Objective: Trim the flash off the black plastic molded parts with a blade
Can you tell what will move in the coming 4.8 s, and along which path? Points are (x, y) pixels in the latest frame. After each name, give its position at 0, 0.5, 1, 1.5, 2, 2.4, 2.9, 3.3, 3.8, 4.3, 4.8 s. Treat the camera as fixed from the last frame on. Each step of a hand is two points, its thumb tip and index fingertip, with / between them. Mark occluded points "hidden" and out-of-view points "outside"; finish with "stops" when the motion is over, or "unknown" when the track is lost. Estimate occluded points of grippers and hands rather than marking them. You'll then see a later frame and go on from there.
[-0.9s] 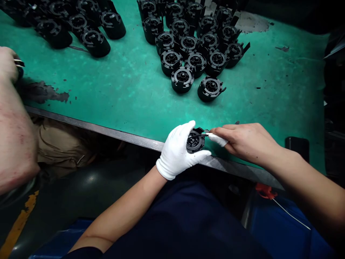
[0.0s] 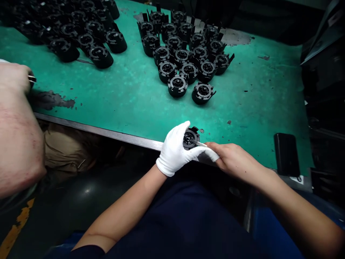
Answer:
slim metal trimming knife: (202, 145) (202, 122) (203, 141) (204, 144) (203, 134) (204, 140) (204, 148) (210, 144) (202, 141) (203, 136) (207, 146)
left hand: (205, 152)/(190, 124) (201, 166)/(182, 138) (201, 154)/(186, 125) (204, 153)/(187, 126) (201, 158)/(185, 138) (202, 153)/(188, 122) (204, 154)/(191, 126) (207, 153)/(190, 129) (208, 153)/(190, 129) (210, 151)/(193, 131) (213, 151)/(193, 134)
right hand: (217, 156)/(203, 148) (207, 137)/(199, 126) (215, 150)/(205, 142) (215, 156)/(204, 146) (206, 146)/(199, 140) (218, 149)/(208, 140) (216, 160)/(205, 151) (217, 154)/(207, 145) (213, 149)/(208, 141) (215, 144)/(209, 137) (221, 155)/(215, 148)

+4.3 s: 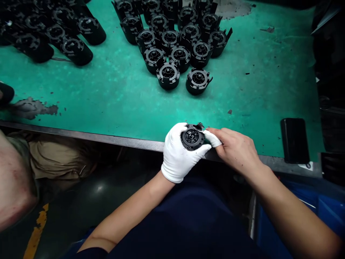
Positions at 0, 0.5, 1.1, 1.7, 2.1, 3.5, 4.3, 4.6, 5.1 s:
black round plastic molded part: (192, 137) (193, 138) (191, 136) (188, 132) (191, 135) (192, 136) (175, 135) stops
slim metal trimming knife: (202, 131) (207, 142) (213, 139) (203, 137) (209, 139) (201, 144) (191, 139) (192, 133) (191, 134)
left hand: (210, 148)/(190, 128) (213, 148)/(190, 131) (208, 151)/(190, 124) (199, 150)/(192, 117) (206, 151)/(189, 121) (207, 152)/(188, 122) (191, 151)/(170, 114) (190, 145)/(172, 116) (192, 142)/(171, 119)
right hand: (215, 139)/(208, 132) (222, 151)/(215, 143) (224, 147)/(215, 140) (223, 140)/(209, 134) (221, 147)/(212, 141) (217, 156)/(201, 147) (206, 145)/(196, 137) (206, 138)/(197, 131) (202, 141)/(196, 133)

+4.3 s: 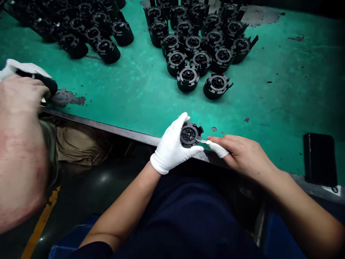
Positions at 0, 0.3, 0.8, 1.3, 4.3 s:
slim metal trimming knife: (204, 141) (206, 135) (204, 136) (203, 136) (211, 140)
left hand: (204, 152)/(187, 114) (203, 146)/(189, 116) (205, 144)/(187, 119) (203, 143)/(186, 120) (199, 147)/(196, 114)
right hand: (219, 149)/(210, 139) (220, 142)/(211, 133) (216, 144)/(210, 135) (212, 145)/(206, 136) (228, 151)/(214, 140)

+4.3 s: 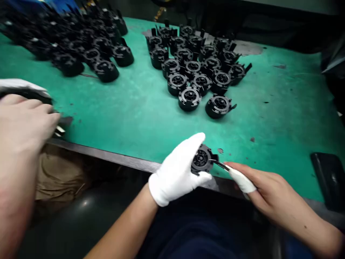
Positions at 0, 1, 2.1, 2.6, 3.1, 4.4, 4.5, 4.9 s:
black round plastic molded part: (202, 160) (205, 161) (196, 159) (196, 161) (179, 158) (180, 155) (180, 155) (208, 199)
slim metal trimming knife: (223, 166) (217, 168) (195, 207) (256, 198) (216, 171) (205, 155) (212, 155) (239, 209)
left hand: (212, 176)/(207, 138) (213, 177)/(209, 139) (208, 172)/(190, 145) (207, 173)/(190, 146) (190, 175)/(165, 134) (190, 166)/(174, 136) (191, 167)/(173, 135) (207, 217)/(193, 173)
right hand: (245, 180)/(227, 167) (239, 183)/(217, 169) (205, 229)/(197, 235) (252, 212)/(235, 228) (226, 185)/(214, 170) (218, 165)/(207, 154) (221, 169)/(210, 156) (215, 217)/(212, 180)

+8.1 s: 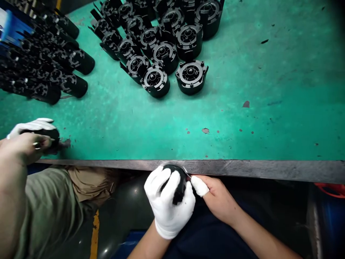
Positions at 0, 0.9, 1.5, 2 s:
left hand: (183, 182)/(180, 175) (183, 181)/(179, 178) (184, 183)/(184, 185) (183, 184)/(184, 186)
right hand: (194, 181)/(183, 182) (195, 183)/(186, 188) (192, 185)/(187, 191) (190, 180)/(188, 192)

